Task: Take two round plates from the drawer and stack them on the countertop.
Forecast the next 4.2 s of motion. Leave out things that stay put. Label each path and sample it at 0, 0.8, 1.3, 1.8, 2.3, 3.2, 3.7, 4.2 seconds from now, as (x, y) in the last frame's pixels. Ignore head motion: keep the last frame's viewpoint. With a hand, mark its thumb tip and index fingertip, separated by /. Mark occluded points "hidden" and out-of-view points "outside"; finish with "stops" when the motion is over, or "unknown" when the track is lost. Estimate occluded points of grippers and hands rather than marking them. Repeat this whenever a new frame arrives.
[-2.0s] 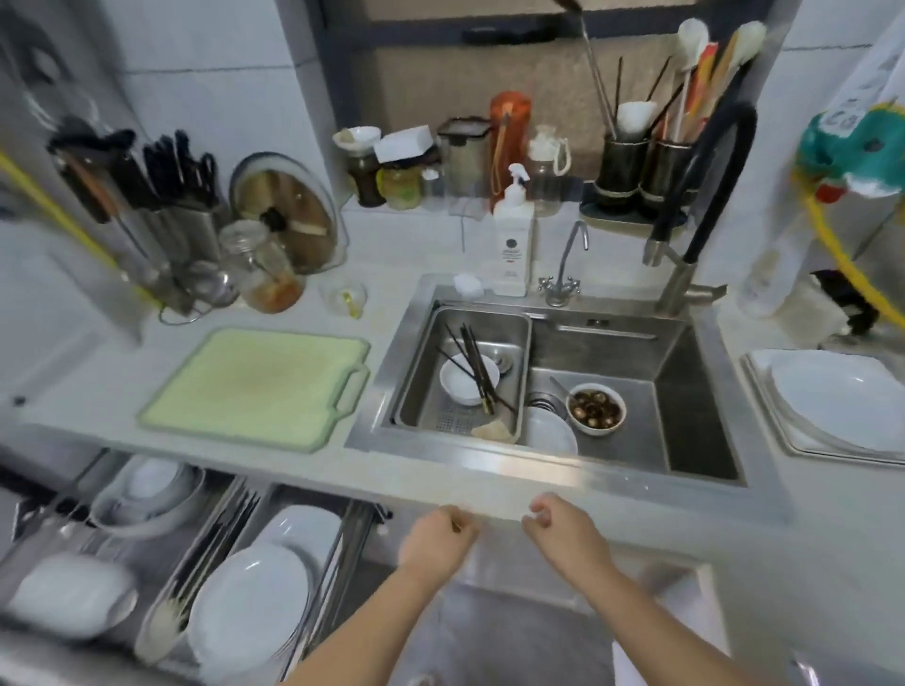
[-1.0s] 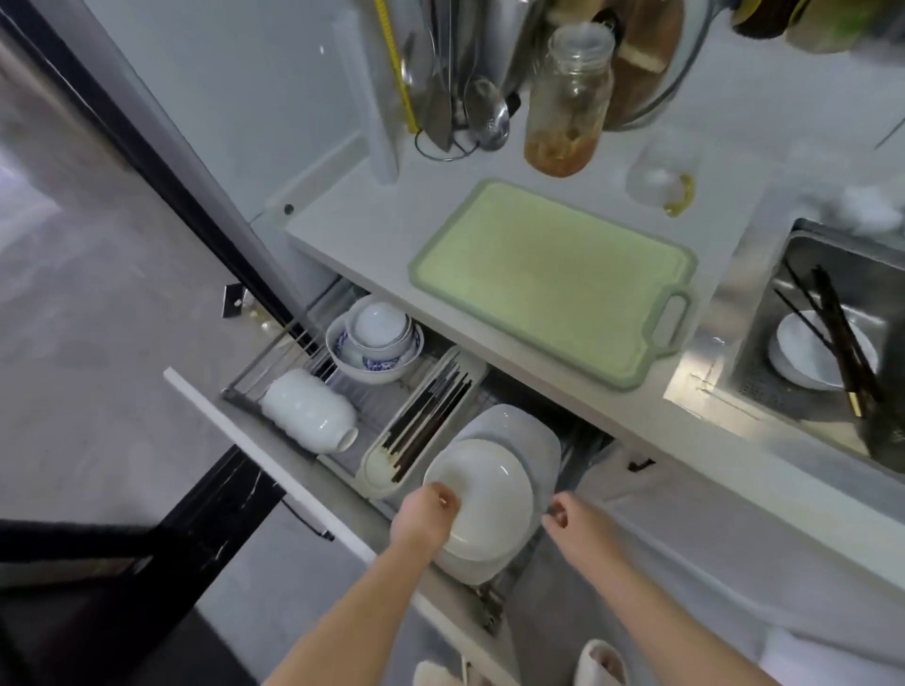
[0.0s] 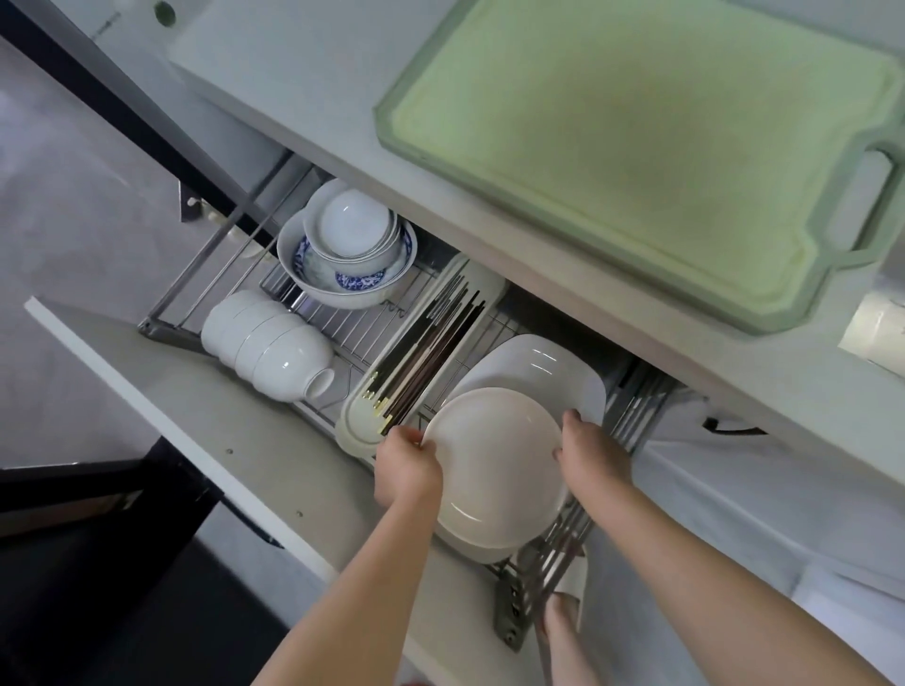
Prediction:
round white plate: (493, 467) (533, 461) (583, 476) (577, 477) (614, 544) hidden hidden hidden
round white plate: hidden (447, 487) (470, 462) (467, 463) (456, 485) outside hidden hidden
left hand: (423, 439)/(421, 435) (428, 411)/(431, 416) (431, 447)/(420, 432) (434, 437)/(435, 428) (401, 448)/(394, 429) outside unknown
right hand: (568, 443)/(573, 424) (615, 459)/(616, 435) (668, 500)/(662, 476) (662, 506)/(661, 484) (748, 604)/(745, 576) unknown

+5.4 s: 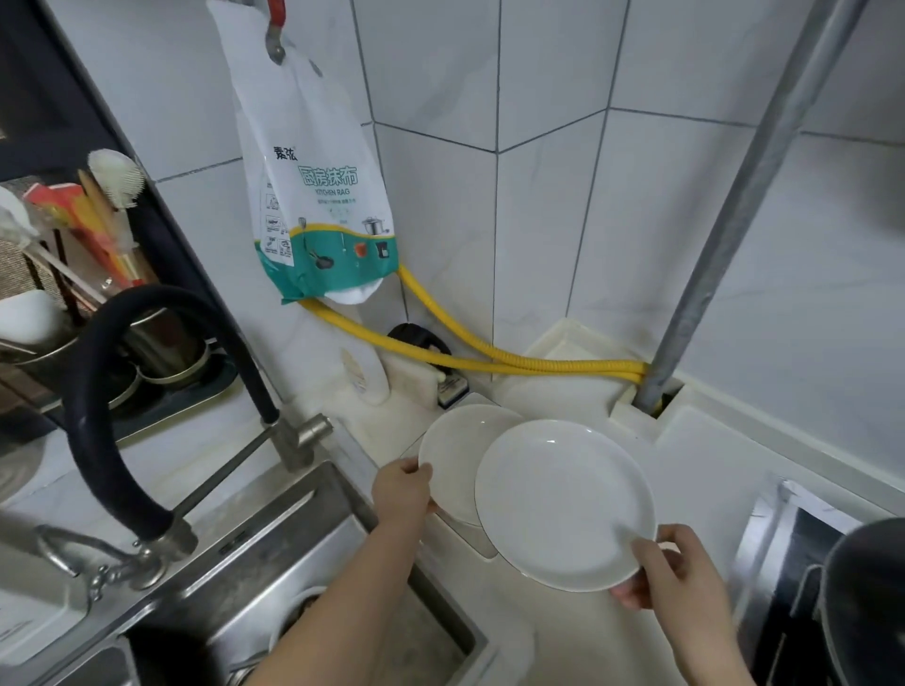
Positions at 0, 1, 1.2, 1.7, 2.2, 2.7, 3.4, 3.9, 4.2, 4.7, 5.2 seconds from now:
round white plate: (564, 504) (477, 446) (472, 443) (478, 449) (483, 451) (483, 451) (483, 451) hidden hidden hidden hidden
round white plate: (464, 460) (475, 513) (473, 511) (473, 511) hidden hidden hidden hidden hidden hidden hidden
left hand: (425, 468)/(426, 463) (399, 440)/(421, 453) (404, 436)/(421, 448) (418, 447)/(427, 447) (419, 487)/(417, 480) (395, 661)/(400, 648) outside outside unknown
right hand: (634, 547)/(637, 553) (540, 464)/(534, 464) (532, 462)/(526, 462) (541, 466)/(530, 477) (521, 486)/(527, 501) (462, 652)/(467, 613) outside outside unknown

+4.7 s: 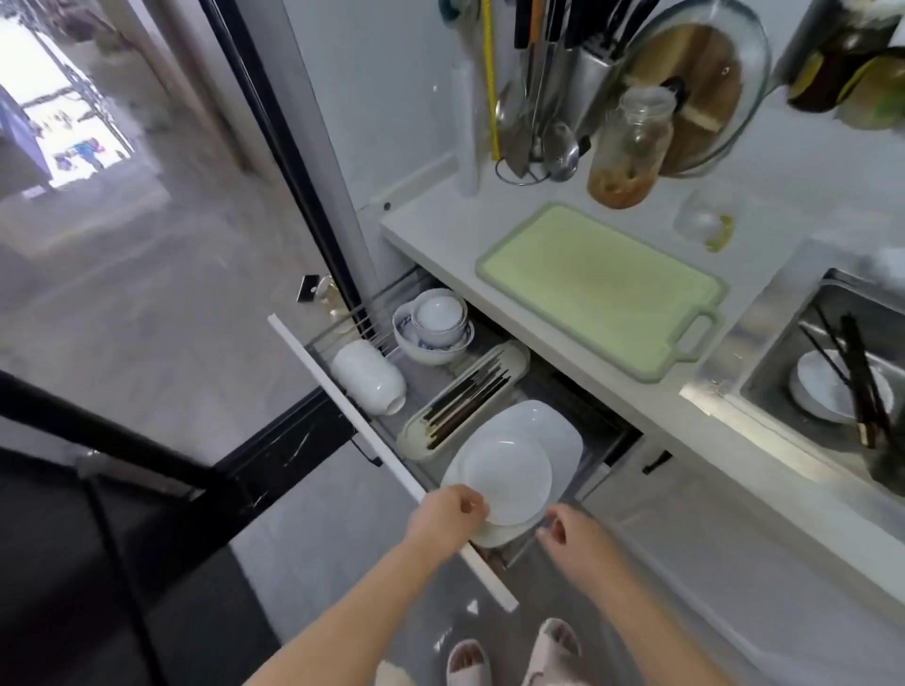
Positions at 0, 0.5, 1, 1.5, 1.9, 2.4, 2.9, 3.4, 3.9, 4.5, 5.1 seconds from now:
round white plate: (506, 478) (506, 478) (503, 474) (502, 488) (505, 486) (519, 465) (548, 491) (545, 492) (569, 499) (859, 620) outside
round white plate: hidden hidden hidden hidden hidden hidden (482, 471) (483, 445) (470, 433) (669, 494) outside
left hand: (485, 503)/(486, 501) (485, 450)/(480, 448) (464, 447)/(459, 437) (460, 452)/(466, 442) (464, 449)/(466, 442) (464, 446)/(468, 446) (466, 449)/(469, 445) (458, 429)/(459, 421) (431, 419)/(427, 412) (601, 484)/(597, 477) outside
right hand: (539, 524)/(542, 512) (541, 465)/(541, 460) (544, 461)/(548, 455) (550, 469)/(555, 458) (553, 461)/(552, 447) (559, 462)/(560, 457) (585, 503)/(589, 490) (580, 513)/(585, 504) (624, 536)/(627, 526) outside outside

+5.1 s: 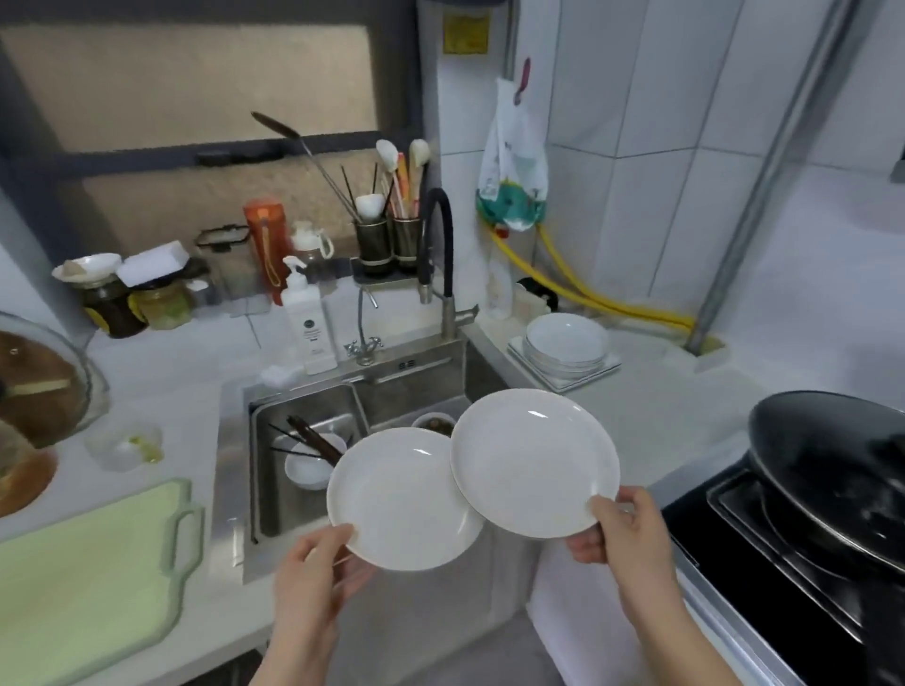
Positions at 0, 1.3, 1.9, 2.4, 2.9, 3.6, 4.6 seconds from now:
round white plate: (534, 463) (606, 289) (610, 286) (597, 300) (582, 297) (566, 291) (566, 308)
round white plate: (404, 498) (534, 314) (556, 314) (553, 330) (546, 335) (555, 335) hidden
left hand: (351, 533)/(352, 535) (508, 323)/(500, 320) (533, 315)/(530, 314) (533, 329)/(533, 327) (532, 328)/(525, 323) (530, 310)/(536, 305) (530, 318)/(532, 315)
right hand: (593, 505)/(597, 500) (637, 324)/(646, 324) (640, 322)/(644, 321) (627, 333)/(630, 335) (611, 329)/(614, 333) (604, 324)/(601, 331) (596, 336)/(599, 349)

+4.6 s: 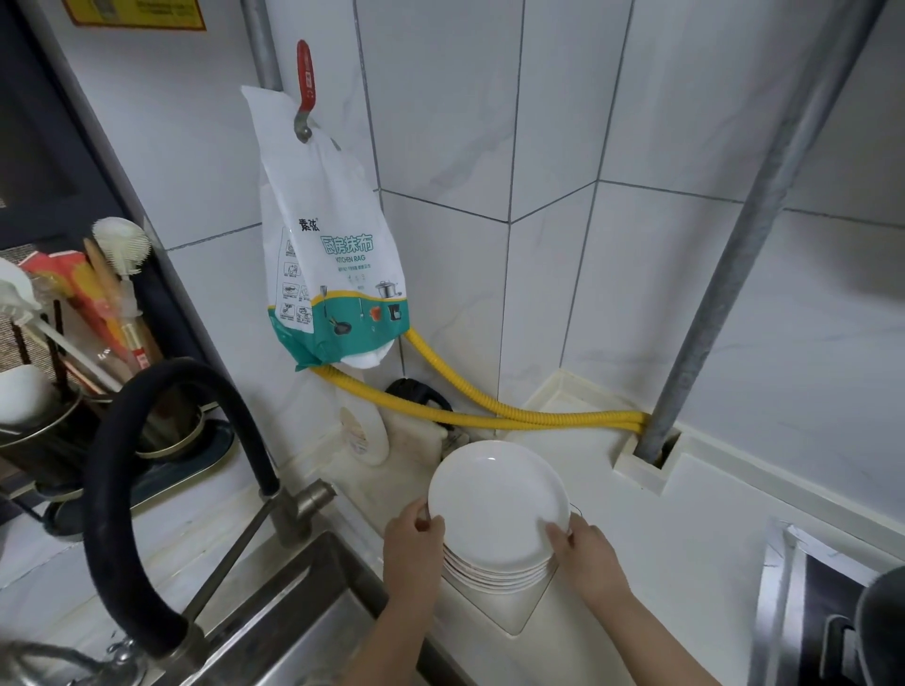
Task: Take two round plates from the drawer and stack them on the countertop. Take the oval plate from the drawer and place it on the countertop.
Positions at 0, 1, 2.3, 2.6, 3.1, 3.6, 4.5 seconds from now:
round white plate: (498, 504) (507, 522) stops
left hand: (435, 514)/(434, 498) outside unknown
right hand: (550, 520)/(555, 530) outside unknown

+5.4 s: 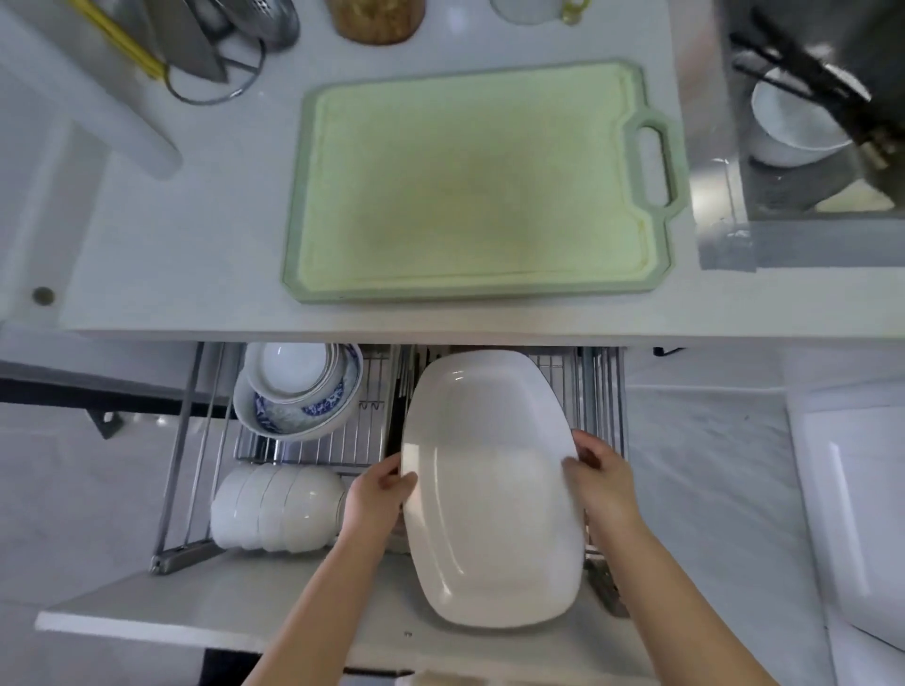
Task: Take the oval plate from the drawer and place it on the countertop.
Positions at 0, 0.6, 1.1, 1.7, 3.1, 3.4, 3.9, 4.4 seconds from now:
white oval plate: (492, 488) (624, 585) outside outside outside outside outside outside
left hand: (409, 479)/(411, 456) (506, 553)/(496, 518) outside outside outside outside outside outside
right hand: (570, 468)/(556, 436) (744, 571)/(721, 521) outside outside outside outside outside outside

